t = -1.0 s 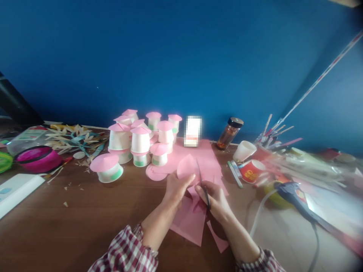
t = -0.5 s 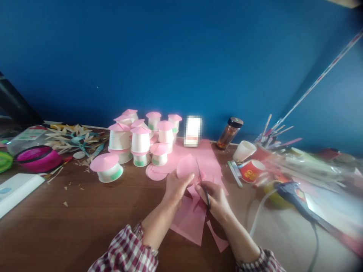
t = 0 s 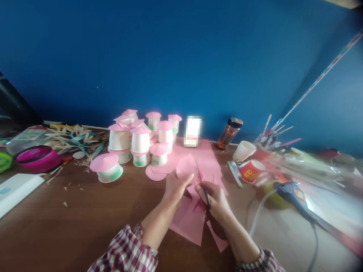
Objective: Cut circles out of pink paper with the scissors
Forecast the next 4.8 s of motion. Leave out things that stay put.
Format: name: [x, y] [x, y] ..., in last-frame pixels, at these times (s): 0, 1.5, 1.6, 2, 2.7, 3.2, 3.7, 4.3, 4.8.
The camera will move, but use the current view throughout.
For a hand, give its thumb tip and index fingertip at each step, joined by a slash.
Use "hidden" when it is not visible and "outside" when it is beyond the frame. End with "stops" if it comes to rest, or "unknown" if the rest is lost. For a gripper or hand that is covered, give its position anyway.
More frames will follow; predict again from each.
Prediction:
right hand: [196, 188]/[201, 196] [196, 183]/[198, 185] [196, 183]/[198, 186] [196, 184]/[195, 186] [196, 183]/[197, 186] [196, 186]/[195, 187] [196, 186]/[195, 188] [194, 188]/[192, 188] [196, 187]/[196, 191]

